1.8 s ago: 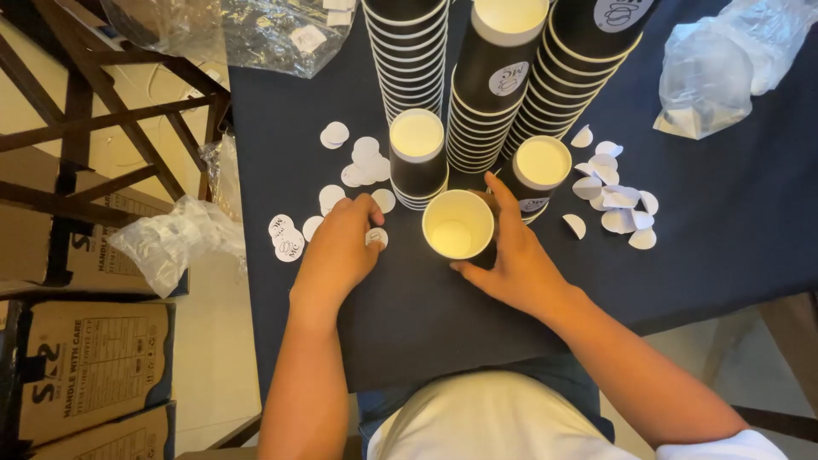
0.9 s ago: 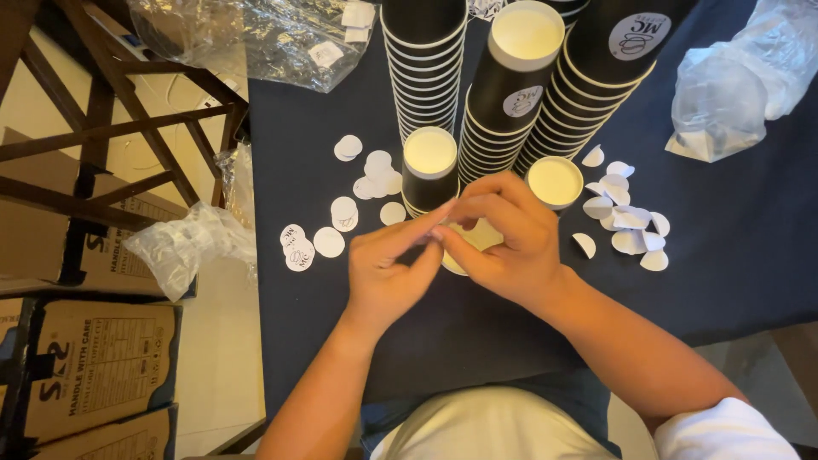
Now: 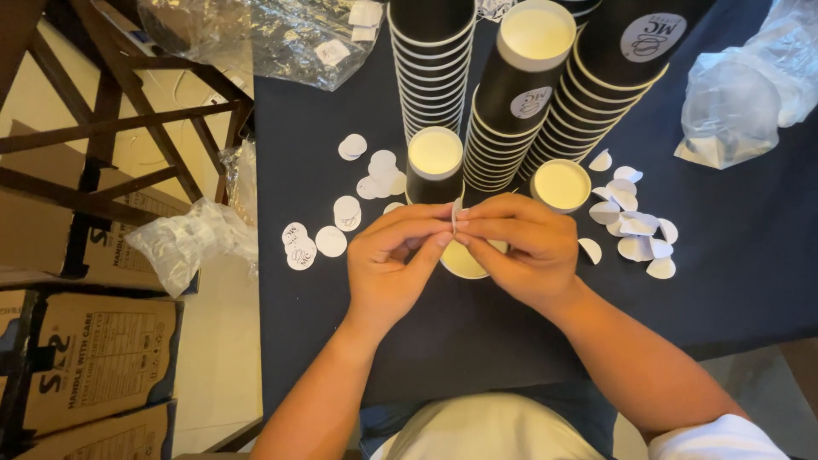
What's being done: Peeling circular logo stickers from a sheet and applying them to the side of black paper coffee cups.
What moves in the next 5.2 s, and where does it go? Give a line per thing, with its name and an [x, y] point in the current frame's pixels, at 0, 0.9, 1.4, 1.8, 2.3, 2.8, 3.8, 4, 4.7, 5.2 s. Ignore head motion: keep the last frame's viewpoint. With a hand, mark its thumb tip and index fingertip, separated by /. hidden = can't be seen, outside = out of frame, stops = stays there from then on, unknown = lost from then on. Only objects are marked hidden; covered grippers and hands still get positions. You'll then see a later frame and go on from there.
left hand: [451, 233]/[450, 224] [451, 232]/[452, 227] [455, 234]/[456, 232] [457, 233]/[455, 230] [451, 232]/[451, 229] [455, 236]/[453, 230] [464, 244]/[454, 233] stops

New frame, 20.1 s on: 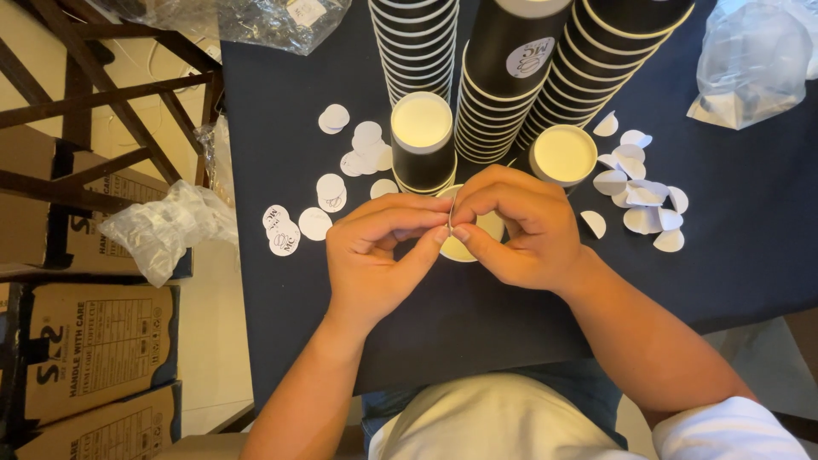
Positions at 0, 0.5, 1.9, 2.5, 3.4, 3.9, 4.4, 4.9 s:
left hand: [451, 232]/[446, 217] [452, 232]/[447, 217] [437, 220]/[438, 211] [450, 232]/[445, 231] [447, 227]/[423, 190] [443, 228]/[436, 207] [439, 220]/[434, 206] [446, 217]/[446, 212]
right hand: [454, 217]/[461, 227] [454, 217]/[460, 229] [442, 232]/[458, 210] [480, 201]/[468, 204] [465, 216]/[507, 153] [461, 220]/[507, 156] [457, 222]/[494, 151] [456, 218]/[492, 166]

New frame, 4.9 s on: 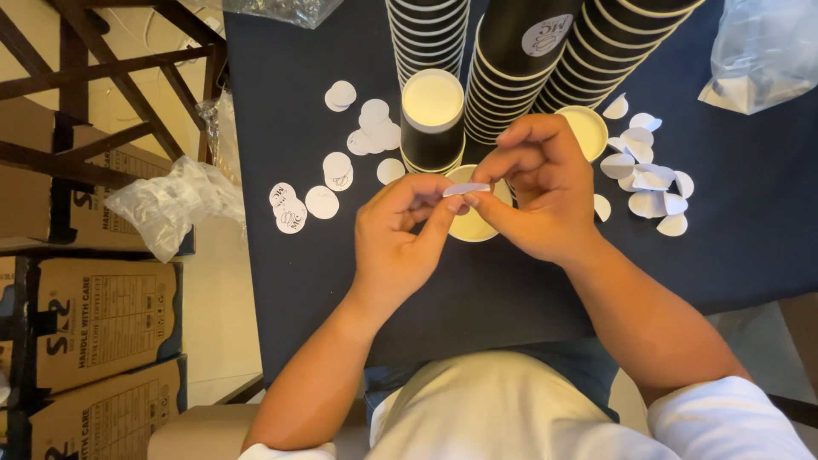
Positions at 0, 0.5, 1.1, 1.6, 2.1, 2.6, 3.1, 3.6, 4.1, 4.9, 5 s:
black paper coffee cup: [474, 211] [474, 211] [474, 208] [443, 225] [442, 189] [437, 174] [431, 179] [432, 178] [429, 178] [438, 187] [441, 189]
round white MC logo sticker: [467, 189] [472, 211] [496, 238] [516, 260] [483, 229] [473, 198] [460, 198] [457, 195] [455, 198] stops
white sticker backing paper: hidden hidden hidden hidden hidden hidden hidden hidden hidden [654, 174] [652, 194]
left hand: [455, 194]/[456, 189] [458, 202]/[459, 198] [498, 254]/[467, 178] [397, 186]/[453, 154] [461, 216]/[423, 133] [420, 183]/[420, 130] [418, 178]/[421, 124] [431, 186]/[420, 127] [450, 194]/[425, 133] [429, 199]/[447, 150] [430, 198]/[453, 148]
right hand: [465, 196]/[503, 143] [506, 183]/[472, 159] [501, 184]/[497, 181] [520, 253]/[517, 244] [490, 221]/[492, 214] [483, 194]/[486, 166] [473, 195]/[481, 161] [470, 190]/[482, 176] [472, 196]/[480, 180] [680, 172]/[671, 167] [681, 188]/[668, 181]

